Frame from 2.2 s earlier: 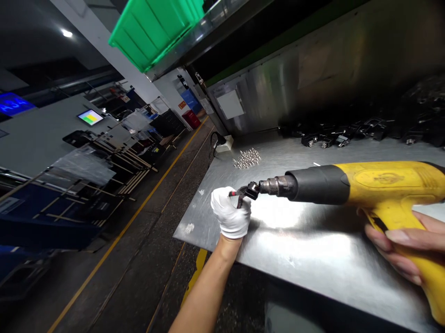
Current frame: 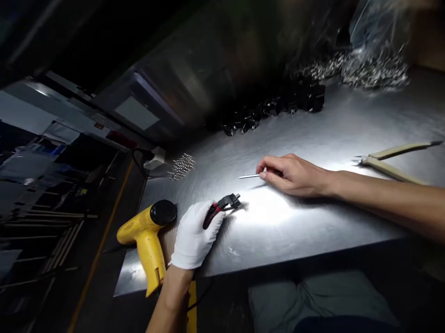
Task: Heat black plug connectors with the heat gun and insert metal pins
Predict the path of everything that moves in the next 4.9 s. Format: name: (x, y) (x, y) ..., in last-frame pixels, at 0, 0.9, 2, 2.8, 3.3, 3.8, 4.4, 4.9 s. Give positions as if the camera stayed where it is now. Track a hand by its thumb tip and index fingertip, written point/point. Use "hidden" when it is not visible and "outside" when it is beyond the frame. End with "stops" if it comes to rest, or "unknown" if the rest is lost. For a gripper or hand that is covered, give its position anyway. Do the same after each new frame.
red and black pliers: (216, 208) (218, 212) (223, 211) (229, 212) (231, 211) (226, 208) (226, 207) (229, 204)
black plug connector: (234, 201) (234, 213) (239, 212) (241, 206) (241, 201) (240, 203) (243, 208) (244, 205)
long metal hex key: (260, 176) (264, 190) (269, 189) (268, 189) (268, 189) (269, 187) (270, 189) (271, 191)
left hand: (221, 214)/(218, 207) (221, 217)/(221, 208) (225, 216)/(223, 209) (233, 218)/(227, 225) (236, 215)/(230, 226) (230, 214)/(222, 215) (231, 212)/(225, 205) (233, 211)/(226, 202)
right hand: (265, 175)/(262, 175) (265, 193)/(263, 198) (270, 188)/(269, 196) (270, 189)/(270, 196) (270, 187)/(272, 193) (271, 186)/(275, 191) (268, 194)/(276, 193) (269, 197)/(279, 191)

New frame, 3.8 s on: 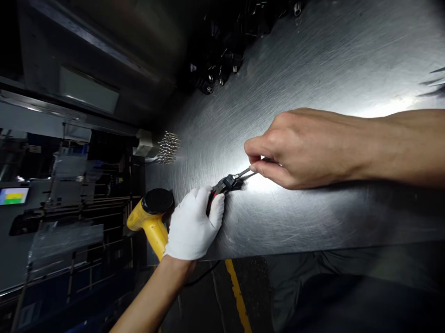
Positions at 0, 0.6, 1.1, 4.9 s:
red and black pliers: (216, 191) (216, 190) (218, 187) (299, 10)
left hand: (220, 198)/(214, 199) (220, 195)/(215, 187) (222, 195)/(216, 183) (299, 51)/(277, 59)
right hand: (260, 162)/(268, 167) (257, 174)/(272, 168) (260, 178)/(275, 165) (235, 175)/(230, 161)

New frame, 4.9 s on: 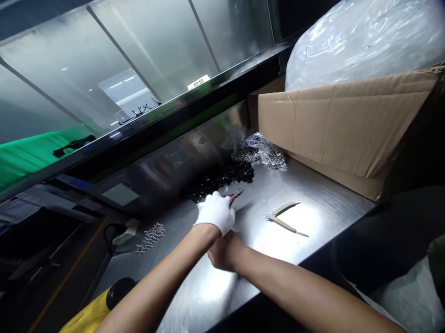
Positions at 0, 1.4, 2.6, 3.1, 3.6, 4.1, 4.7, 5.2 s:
red and black pliers: (232, 197) hidden (175, 308) outside outside outside outside outside
black plug connector: hidden hidden (180, 274) (181, 290) (187, 300) (186, 307) (186, 311) outside
long metal hex key: hidden (206, 248) hidden (226, 240) stops
left hand: (231, 208)/(228, 205) (221, 198)/(216, 193) (175, 319)/(190, 312) outside outside outside outside outside
right hand: (205, 261)/(204, 251) (208, 258)/(210, 247) (177, 292)/(165, 271) (186, 297)/(179, 282) (193, 304)/(180, 293) (186, 293)/(178, 299) (181, 315)/(181, 305) outside

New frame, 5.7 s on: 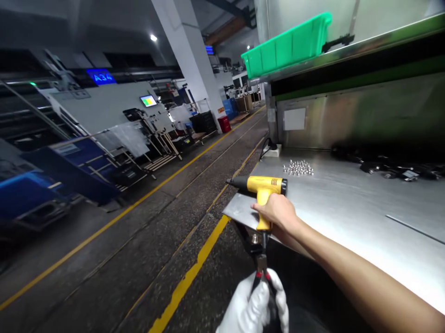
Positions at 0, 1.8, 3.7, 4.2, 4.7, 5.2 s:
yellow heat gun: (263, 186) (444, 196) stops
red and black pliers: (262, 273) (305, 201) (309, 199) stops
black plug connector: (258, 245) (312, 186) (320, 185) stops
left hand: (265, 280)/(278, 287) (303, 192)/(303, 222) (305, 194)/(315, 218) (306, 194)/(314, 218) (307, 194)/(315, 219) (308, 194)/(319, 216)
right hand: (259, 204)/(264, 203) outside outside outside outside outside

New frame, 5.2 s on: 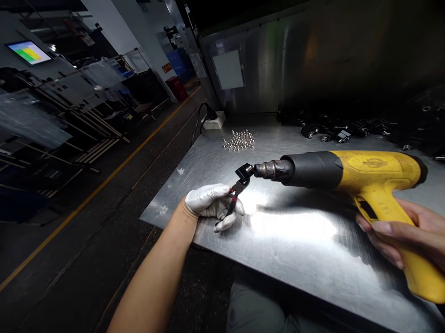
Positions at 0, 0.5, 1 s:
yellow heat gun: (366, 172) (359, 172) (357, 170)
left hand: (229, 188)/(241, 215) (230, 188)/(245, 211) (232, 185)/(249, 205)

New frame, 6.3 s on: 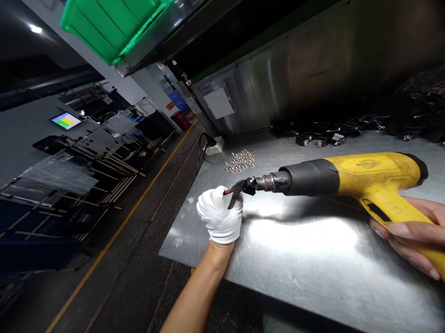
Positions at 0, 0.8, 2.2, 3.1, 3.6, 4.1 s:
yellow heat gun: (362, 175) (360, 174) hidden (207, 192) stops
red and black pliers: (233, 192) (232, 192) (166, 330) (296, 195) (296, 198) (297, 201)
black plug connector: (249, 187) (247, 189) (166, 301) (315, 193) (314, 204) (314, 208)
long metal hex key: hidden hidden (379, 288) (423, 189) (388, 199) (391, 205)
left hand: (236, 194)/(225, 189) (233, 195)/(225, 190) (175, 323)/(180, 293) (309, 202)/(303, 194) (308, 206)/(299, 201) (306, 210)/(299, 199)

